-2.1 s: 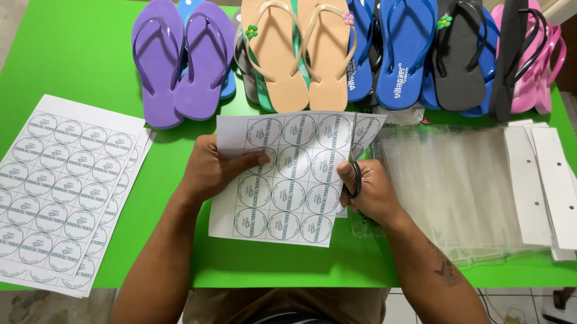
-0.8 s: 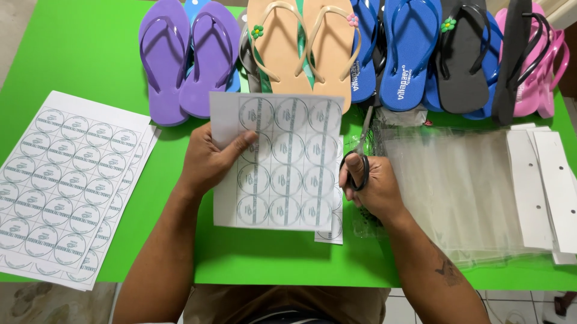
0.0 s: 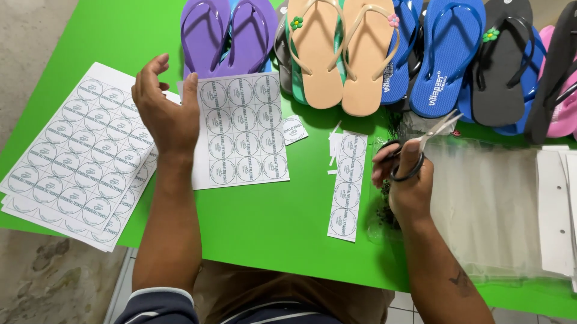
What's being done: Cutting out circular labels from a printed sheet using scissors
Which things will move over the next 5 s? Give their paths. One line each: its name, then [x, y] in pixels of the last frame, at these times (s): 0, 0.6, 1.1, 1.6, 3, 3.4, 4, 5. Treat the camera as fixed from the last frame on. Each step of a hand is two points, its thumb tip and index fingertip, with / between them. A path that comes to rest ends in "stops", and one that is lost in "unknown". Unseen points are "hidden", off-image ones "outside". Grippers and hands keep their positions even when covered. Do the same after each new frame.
black-handled scissors: [417, 146] [431, 148] [428, 149] [404, 154] [413, 155] [402, 153] [401, 154] [342, 177]
strip of round labels: [347, 186] [351, 186] [351, 185] [347, 179] [321, 136] [253, 117] [311, 144] [286, 140]
left hand: [192, 75]/[167, 59] [335, 217]/[335, 197] [336, 215]/[335, 200] [335, 214]/[336, 200] [351, 150]/[345, 155] [304, 117]/[299, 114] [345, 157]/[341, 157] [325, 142]/[330, 148]
right hand: [416, 144]/[377, 162] [432, 131]/[394, 139] [428, 133]/[391, 139] [363, 149]/[372, 145] [368, 154]/[389, 141] [365, 149]/[367, 145] [355, 160]/[374, 144] [336, 180]/[331, 208]

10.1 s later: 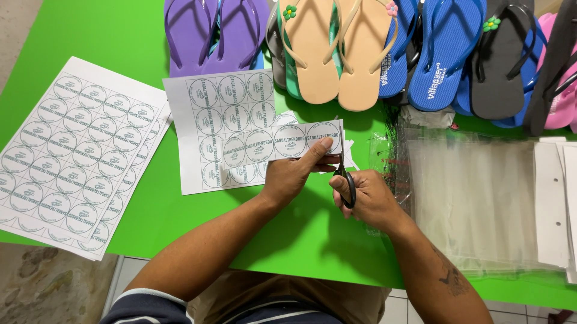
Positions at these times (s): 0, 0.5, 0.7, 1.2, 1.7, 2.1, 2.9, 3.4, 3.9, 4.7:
black-handled scissors: [343, 169] [346, 168] [346, 168] [347, 168] [346, 168] [350, 163] [402, 157] [417, 154] [338, 178] [337, 175]
strip of round labels: [282, 142] [287, 144] [286, 144] [286, 144] [286, 144] [286, 143] [304, 141] [302, 133] [291, 128] [301, 136]
left hand: [329, 145]/[333, 151] [330, 149]/[332, 152] [330, 148]/[332, 151] [330, 148]/[331, 151] [330, 148]/[331, 152] [330, 149]/[332, 152] [329, 142]/[325, 146] [320, 137]/[320, 148] [308, 134]/[314, 138] [321, 137]/[326, 147]
right hand: [330, 175]/[337, 206] [335, 171]/[337, 202] [335, 171]/[337, 202] [335, 171]/[338, 202] [333, 171]/[338, 203] [337, 162]/[341, 200] [350, 155]/[369, 145] [370, 146]/[374, 146] [331, 184]/[325, 206] [328, 179]/[328, 210]

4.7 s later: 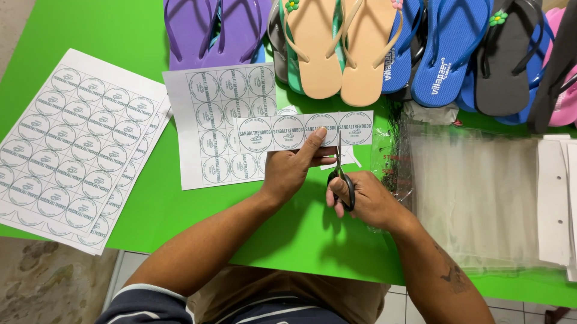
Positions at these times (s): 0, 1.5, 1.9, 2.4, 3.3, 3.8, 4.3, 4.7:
left hand: [323, 133]/[328, 142] [322, 132]/[327, 138] [322, 133]/[326, 138] [324, 135]/[326, 138] [328, 140]/[331, 146] stops

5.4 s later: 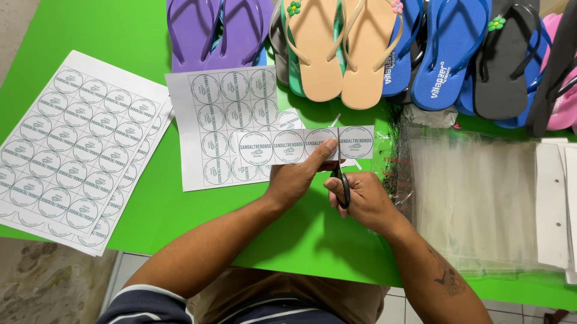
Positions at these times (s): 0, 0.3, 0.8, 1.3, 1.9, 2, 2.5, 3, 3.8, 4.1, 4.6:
black-handled scissors: [340, 170] [341, 171] [340, 173] [333, 181] [413, 156] [412, 156] [401, 158] [392, 159] [331, 106] [312, 99] [306, 102]
partly cut label sheet: [225, 126] [225, 126] [225, 126] [225, 126] [225, 126] [225, 126] [225, 126] [213, 143] [216, 146] stops
strip of round labels: [303, 146] [305, 148] [304, 148] [274, 119] [282, 121] [260, 105] [308, 105] [254, 67] [227, 67] [238, 69] [243, 71]
single square label: hidden hidden hidden [332, 122] [352, 141] [348, 142] [338, 148] [329, 153] [291, 125] [284, 122] [285, 124]
left hand: [340, 144]/[335, 143] [335, 150]/[331, 145] [337, 156]/[332, 150] [322, 130]/[314, 121] [330, 132]/[328, 130] [306, 111]/[307, 113] [286, 102]/[285, 107] [244, 82]/[247, 75] [233, 81]/[248, 91] [242, 82]/[255, 93] [250, 85]/[263, 99]
right hand: [324, 177]/[332, 207] [325, 174]/[331, 205] [324, 176]/[333, 207] [317, 187]/[332, 212] [363, 146]/[385, 139] [360, 147]/[383, 140] [352, 150]/[372, 144] [344, 152]/[362, 145] [307, 120]/[322, 109] [298, 115]/[313, 102] [299, 118]/[310, 106]

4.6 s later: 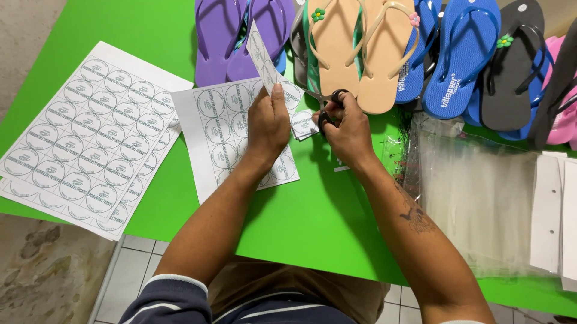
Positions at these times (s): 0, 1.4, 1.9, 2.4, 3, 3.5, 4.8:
black-handled scissors: [325, 103] [340, 104] [359, 106] [389, 143] [409, 139] stops
strip of round labels: [270, 70] [270, 77] [274, 71] [320, 129] [336, 126] [343, 123] [335, 127]
left hand: [277, 83]/[285, 98] [277, 98]/[284, 114] [283, 92]/[294, 119] [343, 138]/[341, 138] [323, 119]/[321, 132] [299, 99]/[318, 109] [344, 132]/[341, 146]
right hand: [317, 118]/[328, 108] [317, 121]/[333, 115] [333, 114]/[350, 112] [361, 140]/[378, 138] [381, 134]/[404, 134] [385, 134]/[406, 134] [380, 138]/[402, 136]

